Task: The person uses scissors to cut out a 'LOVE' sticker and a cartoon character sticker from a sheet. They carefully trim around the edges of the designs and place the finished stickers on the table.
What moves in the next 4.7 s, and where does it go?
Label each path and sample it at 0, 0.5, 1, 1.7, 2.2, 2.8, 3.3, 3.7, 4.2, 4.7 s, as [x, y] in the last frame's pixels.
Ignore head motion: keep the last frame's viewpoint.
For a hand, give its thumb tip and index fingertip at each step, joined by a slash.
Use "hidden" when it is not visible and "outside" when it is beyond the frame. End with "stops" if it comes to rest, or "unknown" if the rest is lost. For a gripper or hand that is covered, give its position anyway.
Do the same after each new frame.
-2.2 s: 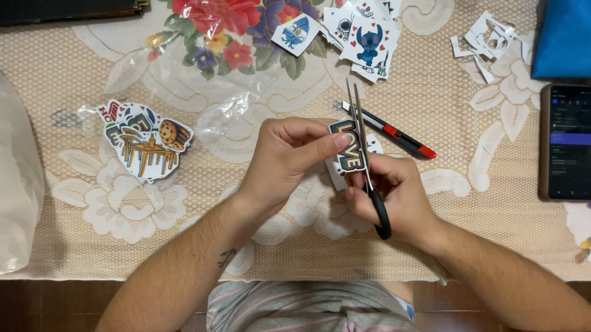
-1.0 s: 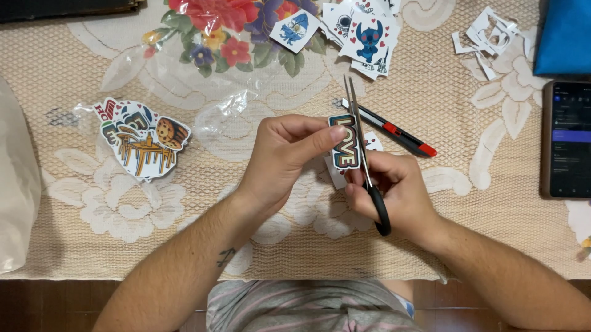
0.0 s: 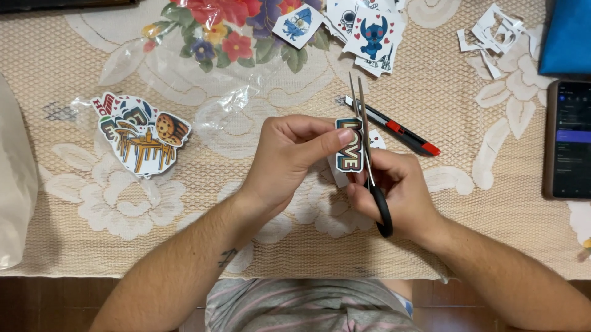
LOVE sticker: [349, 146] [346, 144] [344, 143] [346, 149] [348, 150] [363, 157] [366, 157] [361, 154] [352, 149] [347, 145]
left hand: [350, 135]/[350, 133] [350, 132]/[350, 129] [347, 128]/[348, 123] [359, 138]/[359, 131] [357, 140]/[357, 133] [365, 153]/[364, 145] [365, 155]/[365, 149] [358, 145]/[358, 141] [351, 139]/[353, 134] [347, 133]/[349, 129]

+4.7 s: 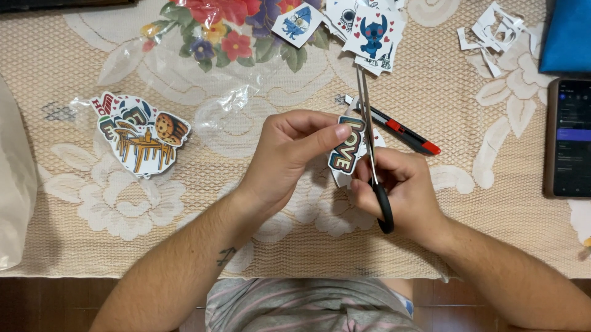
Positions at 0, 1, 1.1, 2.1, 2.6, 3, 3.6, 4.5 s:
black-handled scissors: [372, 159] [370, 162] [370, 163] [368, 162] [409, 130] [433, 103] [423, 99] [490, 56]
LOVE sticker: [347, 145] [342, 152] [342, 152] [339, 153] [346, 148] [349, 143] [347, 143] [184, 109]
thin white paper trimming: hidden [375, 127] [375, 127] [375, 127] [354, 107] [347, 101] [359, 105] hidden
left hand: [347, 132]/[349, 128] [351, 139]/[349, 134] [353, 139]/[351, 134] [347, 139]/[344, 135] [351, 135]/[351, 132] [351, 129]/[353, 127] [351, 129]/[354, 128] [164, 105]/[153, 100]
right hand: [340, 182]/[356, 185] [344, 185]/[356, 183] [342, 185]/[356, 183] [342, 185]/[356, 184] [360, 148]/[382, 151] [381, 118]/[403, 122] [379, 120]/[399, 115] [444, 63]/[486, 43]

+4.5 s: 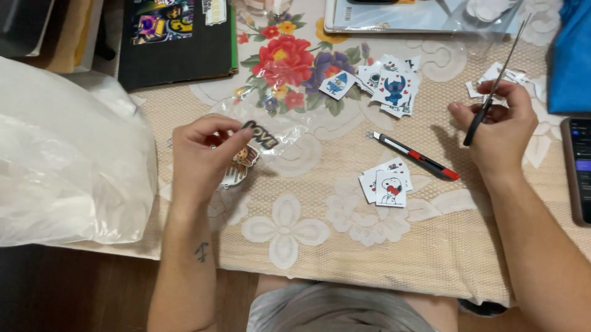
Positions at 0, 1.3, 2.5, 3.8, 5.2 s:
black-handled scissors: [489, 100] [456, 92] [438, 141] [399, 164] [406, 163]
LOVE sticker: [261, 136] [233, 153] stops
Snoopy sticker with red heart: [391, 189] [398, 190] [380, 141] [369, 142] [371, 144]
left hand: [252, 132]/[246, 128] [387, 198]/[387, 179] [378, 146]/[375, 150] [378, 146]/[377, 156] [384, 149]/[383, 156]
right hand: [453, 105]/[484, 90] [443, 121]/[455, 96] [402, 155]/[422, 143] [368, 181]/[385, 180] [377, 176]/[391, 182]

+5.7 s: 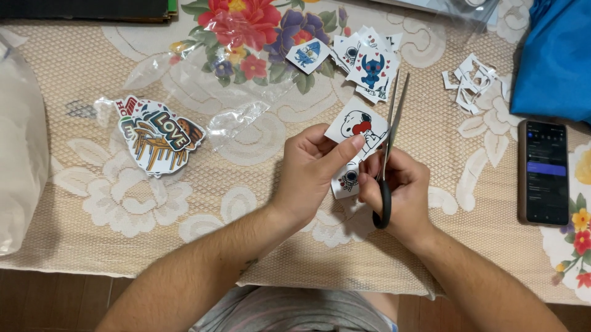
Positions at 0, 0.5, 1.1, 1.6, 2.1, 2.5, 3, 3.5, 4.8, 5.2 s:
black-handled scissors: [386, 159] [383, 161] [374, 165] [370, 167] [375, 167] stops
Snoopy sticker with red heart: [358, 129] [357, 120] [349, 115] [345, 122] [350, 128] [349, 128] [352, 133] [349, 132] [354, 139] [347, 132]
left hand: [367, 135]/[364, 136] [352, 129]/[346, 140] [345, 113]/[342, 116] [345, 118]/[342, 128] [351, 124]/[347, 134] [356, 124]/[352, 137] [352, 128]/[347, 136] [354, 129]/[352, 136] [354, 128]/[353, 130] [350, 122]/[349, 123]
right hand: [355, 173]/[367, 178] [354, 177]/[367, 182] [348, 185]/[361, 187] [346, 188]/[357, 188] [349, 187]/[362, 187] [350, 185]/[362, 187] [350, 184]/[363, 185] [350, 185]/[362, 186] [354, 183]/[366, 187] [352, 188]/[363, 188]

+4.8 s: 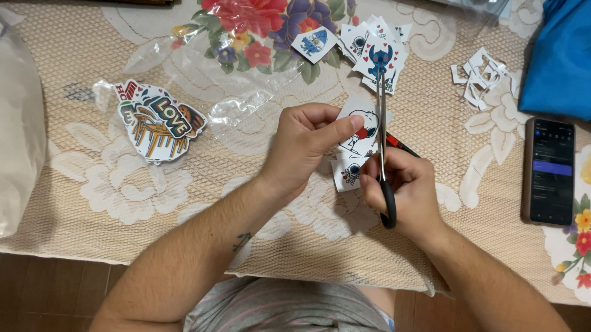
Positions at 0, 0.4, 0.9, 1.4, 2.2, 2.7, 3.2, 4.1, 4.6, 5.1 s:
Snoopy sticker with red heart: [359, 130] [353, 123] [357, 114] [360, 129] [360, 120] [361, 114] [365, 124] [364, 119] [359, 113] [353, 108]
left hand: [360, 119]/[359, 121] [356, 112]/[356, 113] [365, 128]/[364, 127] [378, 139]/[376, 128] [371, 133]/[369, 127] [360, 125]/[357, 122] [371, 134]/[366, 128] [366, 127]/[365, 124] [360, 118]/[358, 111] [347, 108]/[347, 107]

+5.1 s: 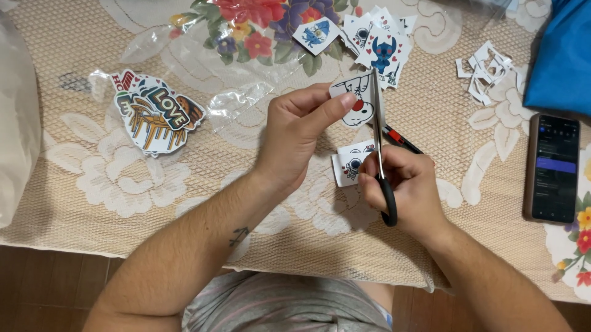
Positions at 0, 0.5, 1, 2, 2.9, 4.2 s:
black-handled scissors: [380, 150] [386, 150] [385, 149] [391, 146] [394, 145] [380, 149]
Snoopy sticker with red heart: [356, 101] [364, 117] [364, 114] [372, 127] [374, 133] [348, 104]
left hand: [349, 101]/[349, 100] [365, 116]/[362, 110] [365, 112]/[364, 107] [370, 128]/[369, 119] [374, 135]/[372, 126] [350, 97]/[349, 97]
right hand: [356, 176]/[367, 178] [357, 174]/[368, 172] [360, 173]/[371, 174] [360, 169]/[372, 172] [362, 168]/[375, 169] [354, 175]/[365, 175]

